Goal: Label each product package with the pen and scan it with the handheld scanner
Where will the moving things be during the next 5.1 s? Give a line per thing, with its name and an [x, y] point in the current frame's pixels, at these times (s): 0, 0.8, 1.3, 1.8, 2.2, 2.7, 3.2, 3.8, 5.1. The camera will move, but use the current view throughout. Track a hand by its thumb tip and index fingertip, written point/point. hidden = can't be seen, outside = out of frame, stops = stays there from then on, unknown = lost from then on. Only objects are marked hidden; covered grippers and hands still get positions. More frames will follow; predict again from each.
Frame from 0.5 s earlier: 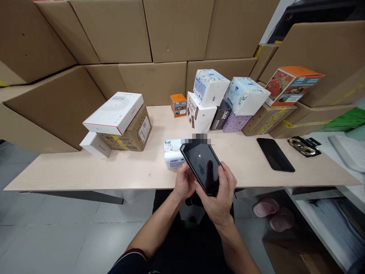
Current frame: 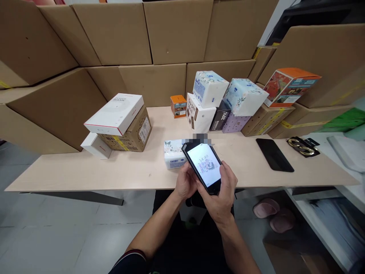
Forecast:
black handheld scanner: [204, 164] [239, 157] [238, 157] [241, 157] stops
white and blue tissue pack: [177, 154] [186, 153] [156, 132] stops
small orange product box: [179, 106] [179, 106] [179, 106] [179, 106] [178, 101] [179, 109] [183, 156] stops
left hand: [189, 160]/[200, 158] [173, 164]/[175, 144] [160, 146]/[152, 133] [185, 134]/[180, 125] [186, 114]/[186, 96] [186, 115]/[187, 113] [172, 151]/[171, 141] [171, 148]/[173, 145] [172, 152]/[174, 144]
right hand: [198, 179]/[222, 166] [234, 164]/[252, 151] [233, 164]/[248, 154] [229, 163]/[235, 155] [217, 165]/[213, 160] [218, 163]/[216, 160] [208, 164]/[208, 156] [189, 173]/[190, 159] [186, 169]/[196, 159]

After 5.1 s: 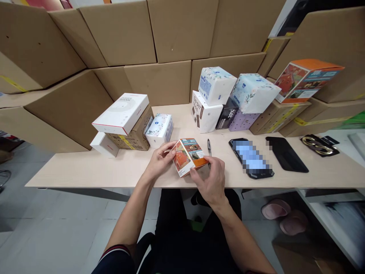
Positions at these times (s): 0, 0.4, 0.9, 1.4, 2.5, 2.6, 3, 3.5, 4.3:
black and clear pen: [209, 148] [209, 148] [209, 154] [221, 150] [219, 140] [216, 141] [212, 140] [211, 139] [214, 146]
left hand: [178, 151]/[179, 143] [175, 155]/[177, 141] [180, 150]/[180, 143] [176, 151]/[178, 141] [196, 168]/[200, 161] stops
right hand: [192, 168]/[202, 158] [200, 167]/[200, 161] [216, 157]/[207, 153] [219, 150]/[219, 149] [202, 142]/[201, 146] [201, 143]/[199, 147] [198, 143]/[197, 147] [198, 143]/[197, 147] [210, 152]/[210, 146]

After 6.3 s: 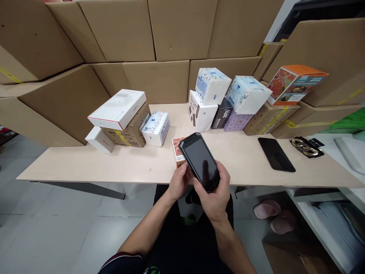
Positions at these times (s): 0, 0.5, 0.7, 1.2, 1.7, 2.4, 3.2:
black handheld scanner: [201, 161] [197, 164] [197, 164] [196, 163] [196, 161] [241, 154] [246, 153]
small orange product box: [179, 151] [179, 151] [179, 151] [179, 151] [179, 151] [179, 151] [167, 156]
left hand: [185, 164]/[197, 163] [185, 160]/[191, 166] [185, 161]/[191, 168] [184, 161]/[192, 167] [183, 158]/[193, 164] [201, 186]/[206, 175] [176, 169]/[177, 159]
right hand: [196, 178]/[219, 162] [194, 179]/[215, 165] [194, 179]/[214, 165] [194, 178]/[213, 164] [194, 178]/[215, 163] [235, 161]/[259, 150] [242, 159]/[254, 152]

